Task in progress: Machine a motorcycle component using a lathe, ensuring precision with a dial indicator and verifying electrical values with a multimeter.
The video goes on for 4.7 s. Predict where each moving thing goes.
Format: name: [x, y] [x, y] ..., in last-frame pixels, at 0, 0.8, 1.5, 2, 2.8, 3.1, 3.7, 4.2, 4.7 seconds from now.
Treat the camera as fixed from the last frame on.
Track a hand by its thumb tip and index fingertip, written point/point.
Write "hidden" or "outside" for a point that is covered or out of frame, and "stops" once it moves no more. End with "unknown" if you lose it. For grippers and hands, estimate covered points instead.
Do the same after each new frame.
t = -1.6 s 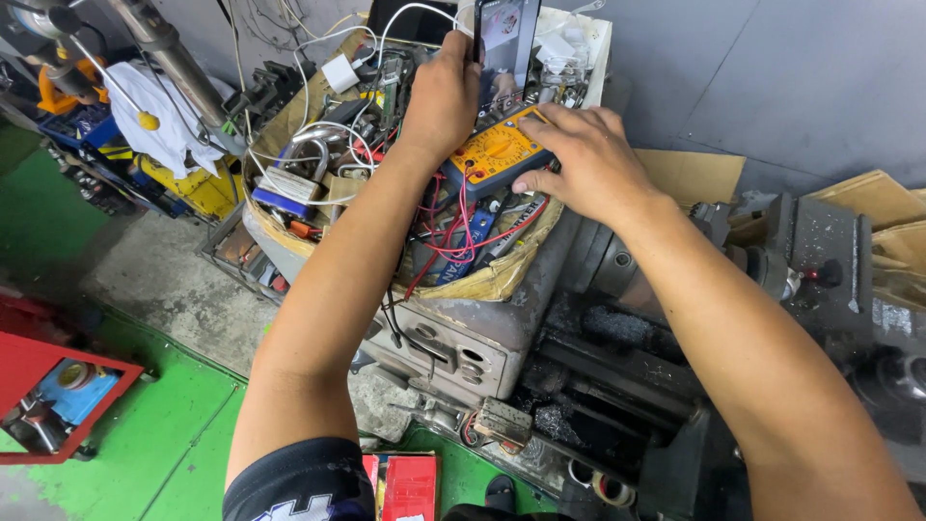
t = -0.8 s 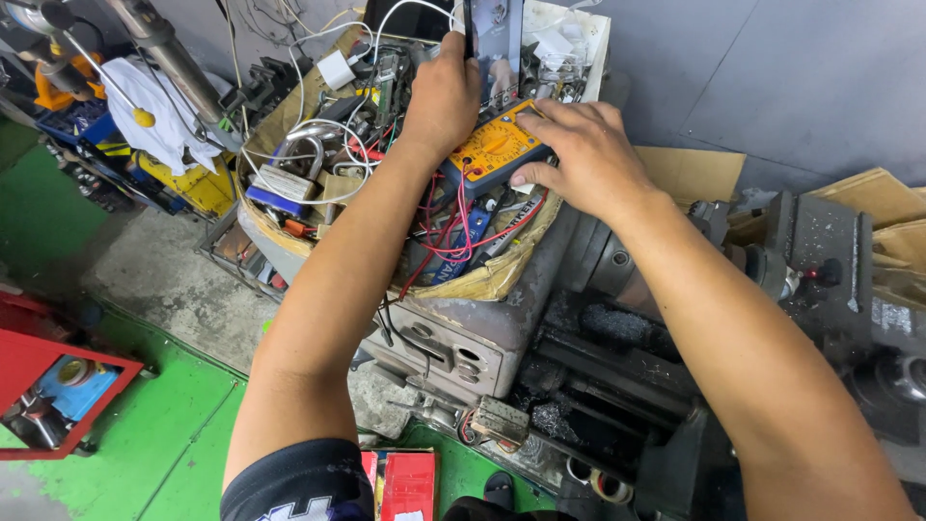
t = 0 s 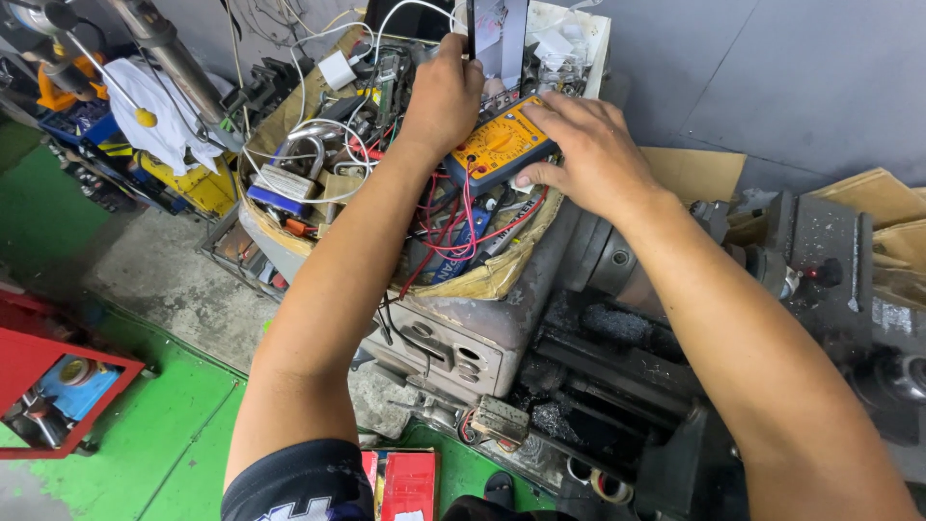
right hand: [522, 183]/[528, 104] [519, 175]/[527, 110] [522, 177]/[528, 106] [527, 175]/[530, 107] [531, 173]/[536, 108] [530, 173]/[535, 108] [530, 172]/[533, 111] [536, 172]/[538, 115] [545, 181]/[547, 123]

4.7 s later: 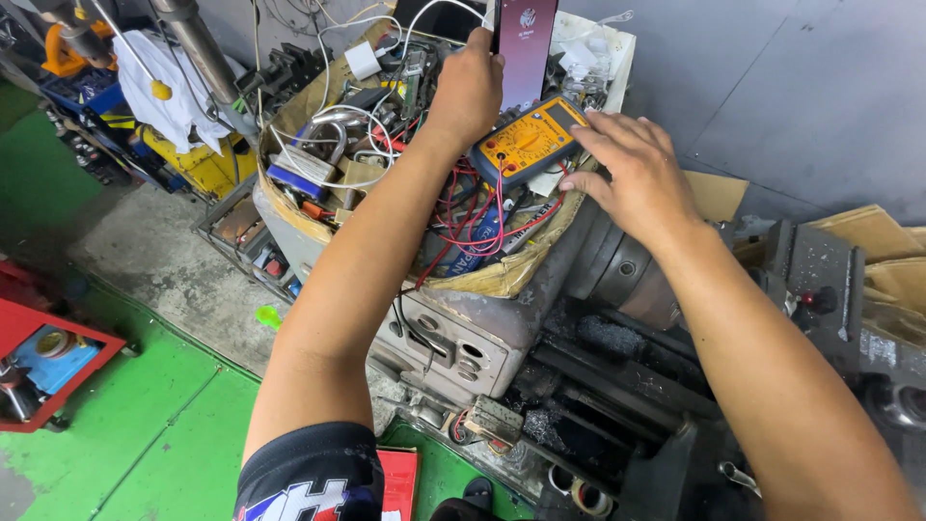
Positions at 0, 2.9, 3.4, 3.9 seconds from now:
gear lever with black knob: hidden [332, 297] [370, 303] [391, 326]
left hand: [495, 56]/[493, 59] [320, 294]/[302, 285] [356, 300]/[363, 301] [381, 342]/[396, 316]

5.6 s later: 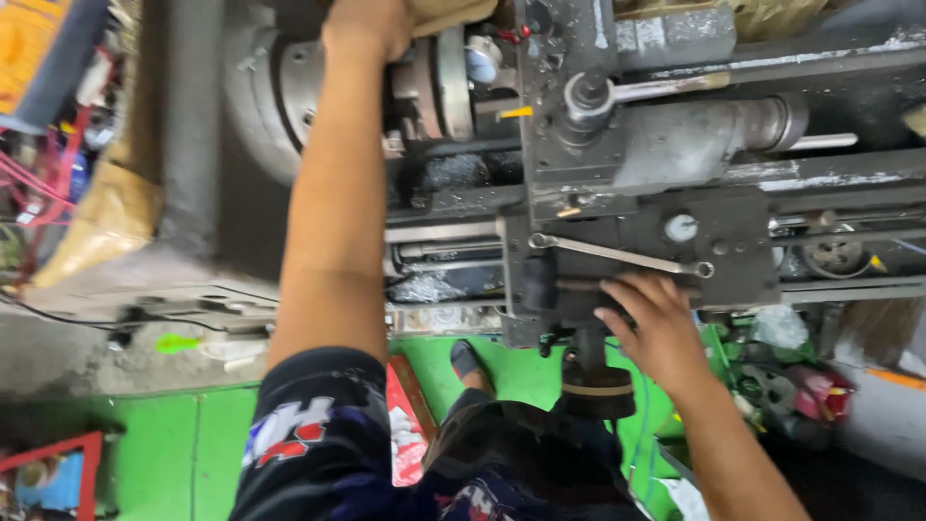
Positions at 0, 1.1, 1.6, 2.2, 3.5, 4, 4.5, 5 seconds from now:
gear lever with black knob: [124, 327] [124, 327] [53, 343] stops
lathe chuck with workpiece: [362, 91] [365, 97] [365, 97] [365, 97] [344, 99] [324, 94] [340, 97] [337, 94]
black rubber mallet: [579, 285] [569, 281] [576, 279] [571, 283] outside outside stops
left hand: [397, 13]/[399, 20] [101, 381]/[63, 389] [14, 350]/outside outside [390, 1]/outside [386, 68]/[373, 40] [402, 179]/[398, 202] [399, 14]/[383, 14]
right hand: [603, 316]/[605, 288] [584, 293]/[596, 279] [592, 291]/[601, 275] [590, 297]/[599, 281] [487, 15]/outside [485, 14]/outside [485, 13]/outside [488, 11]/outside

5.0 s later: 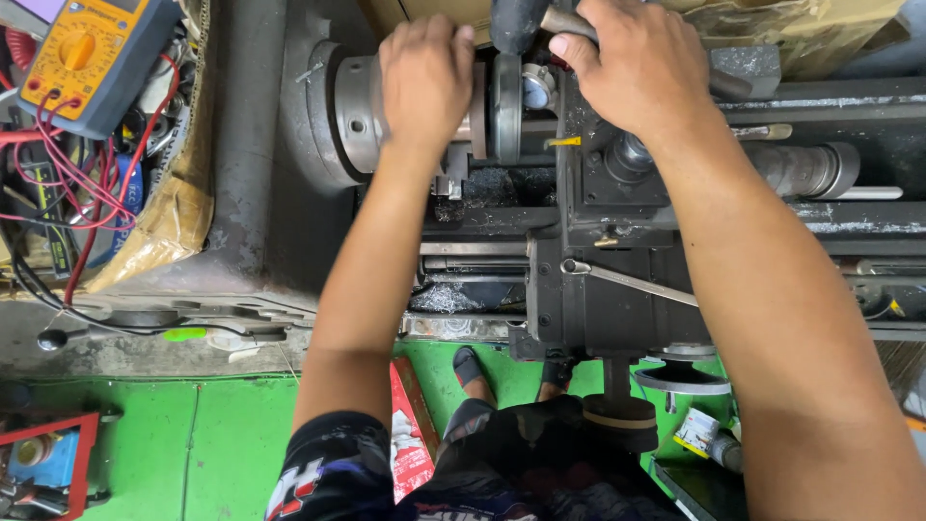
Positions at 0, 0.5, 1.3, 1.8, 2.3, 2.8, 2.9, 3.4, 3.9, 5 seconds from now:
black rubber mallet: [564, 22] [562, 25] [561, 29] [560, 31] [564, 31] [561, 33] [560, 33] [560, 30] [562, 33] [557, 40]
left hand: [470, 39]/[451, 36] [460, 184]/[453, 185] [467, 63]/[453, 42] [448, 175]/[442, 186] [465, 76]/[443, 44] [472, 214]/[459, 225] [467, 204]/[447, 222] [450, 42]/[427, 20] [460, 102]/[442, 71] [462, 102]/[436, 64]
right hand: [562, 44]/[586, 14] [561, 44]/[582, 9] [557, 50]/[583, 23] [554, 52]/[583, 29] [555, 49]/[584, 26] [555, 54]/[577, 21] [554, 52]/[580, 29] [555, 51]/[573, 17] [561, 53]/[568, 16] [561, 60]/[563, 29]

